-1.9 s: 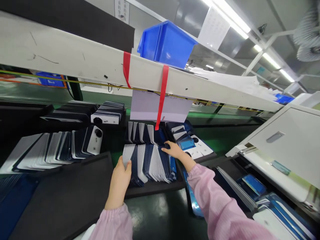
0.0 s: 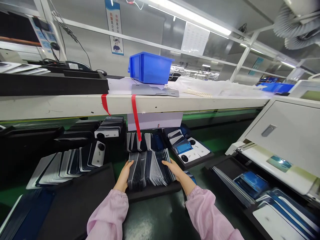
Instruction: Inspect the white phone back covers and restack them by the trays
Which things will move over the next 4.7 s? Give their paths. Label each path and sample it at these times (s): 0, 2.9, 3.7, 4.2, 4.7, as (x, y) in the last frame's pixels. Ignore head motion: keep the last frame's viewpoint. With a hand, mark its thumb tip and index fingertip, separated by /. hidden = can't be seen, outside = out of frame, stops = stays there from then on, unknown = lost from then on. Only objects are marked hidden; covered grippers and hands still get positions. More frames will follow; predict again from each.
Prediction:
fanned row of white and navy covers: (150, 168) (141, 170) stops
left hand: (135, 158)/(135, 158) (122, 166)/(120, 163) (97, 193)/(99, 190) unknown
right hand: (160, 159)/(160, 158) (159, 151)/(162, 146) unknown

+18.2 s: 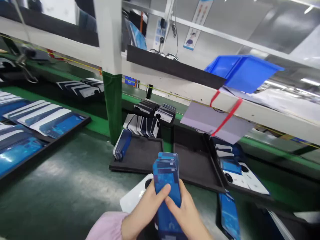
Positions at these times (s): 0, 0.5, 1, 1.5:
stack of blue-filmed phone covers: (167, 193) (142, 154) (133, 142) (135, 146)
small stack of navy and white covers: (122, 144) (114, 142) (122, 136) (127, 141)
left hand: (172, 185)/(172, 178) (124, 136)/(125, 133) (128, 146)/(128, 142) (131, 153)/(133, 144)
right hand: (164, 194)/(165, 181) (140, 148)/(142, 149) (125, 145)/(131, 141) (125, 156)/(132, 143)

